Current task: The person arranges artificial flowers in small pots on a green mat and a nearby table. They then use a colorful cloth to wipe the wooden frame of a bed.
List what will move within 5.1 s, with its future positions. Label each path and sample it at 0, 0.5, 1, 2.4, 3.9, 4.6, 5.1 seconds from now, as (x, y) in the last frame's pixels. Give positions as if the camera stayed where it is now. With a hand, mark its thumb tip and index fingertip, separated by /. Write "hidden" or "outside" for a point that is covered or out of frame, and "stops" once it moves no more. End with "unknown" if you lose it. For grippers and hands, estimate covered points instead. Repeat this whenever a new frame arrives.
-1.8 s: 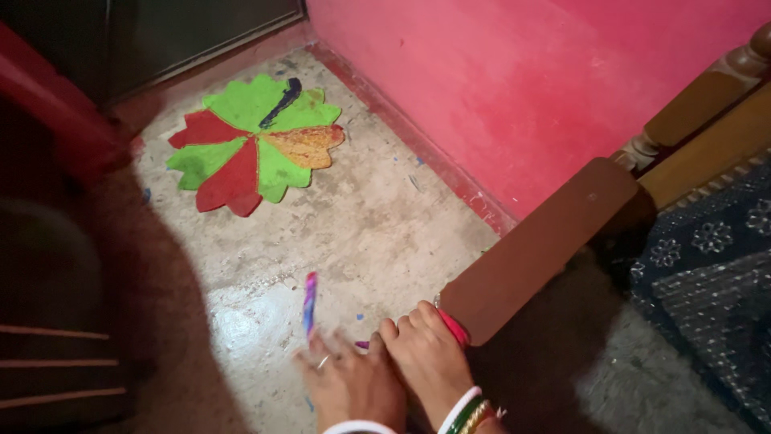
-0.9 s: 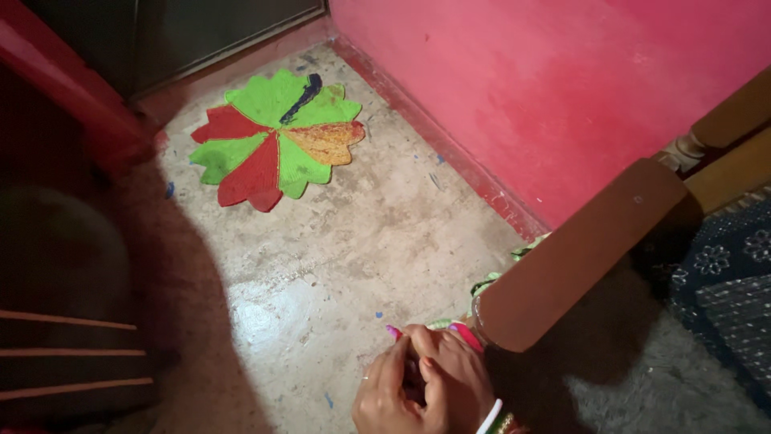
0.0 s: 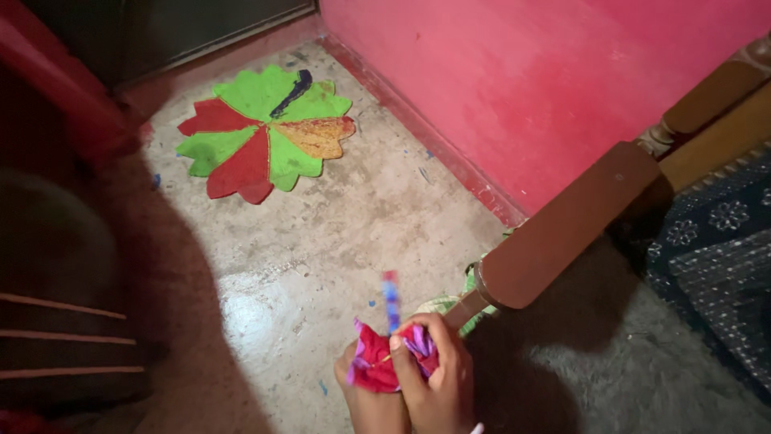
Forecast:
red, purple and blue cloth: (388, 359) (441, 342) (455, 363) (475, 307) (536, 285) (554, 263) (587, 236)
left hand: (394, 345)/(388, 356) (456, 344)/(448, 328) (434, 364)/(428, 338) (456, 336)/(447, 328) (512, 305)/(518, 267) (543, 282)/(538, 234) (575, 245)/(571, 205)
right hand: (395, 336)/(407, 329) (460, 348)/(441, 341) (450, 356)/(459, 342) (474, 309)/(481, 301) (543, 300)/(534, 268) (566, 281)/(566, 239) (589, 255)/(592, 208)

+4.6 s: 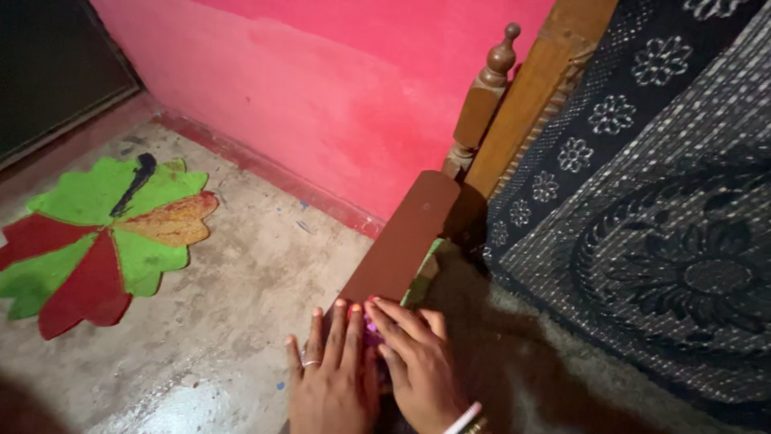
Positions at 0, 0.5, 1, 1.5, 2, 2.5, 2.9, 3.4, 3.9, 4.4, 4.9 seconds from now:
red, purple and blue cloth: (372, 330) (406, 283) (474, 267) outside outside (685, 254) (585, 226) (612, 257) (756, 254) outside (770, 353)
left hand: (372, 350)/(353, 304) (400, 294)/(385, 256) (456, 242)/(440, 214) outside outside (637, 234)/(668, 193) (578, 236)/(573, 199) (589, 305)/(588, 284) (706, 300)/(748, 253) outside (770, 396)/outside
right hand: (386, 346)/(371, 305) (414, 300)/(399, 256) (468, 313)/(459, 238) outside outside (666, 286)/(671, 247) (579, 251)/(573, 234) (608, 282)/(591, 262) (722, 301)/(734, 287) outside outside

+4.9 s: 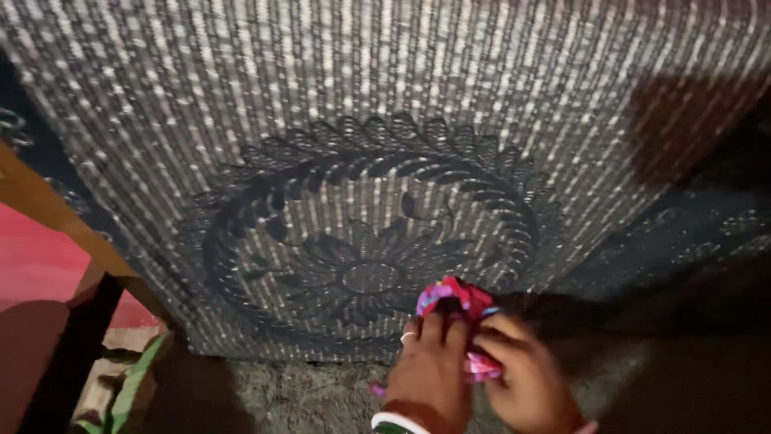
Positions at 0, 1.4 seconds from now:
red, purple and blue cloth: (460, 319) outside
left hand: (470, 368)/(466, 311) outside
right hand: (486, 365)/(466, 332) outside

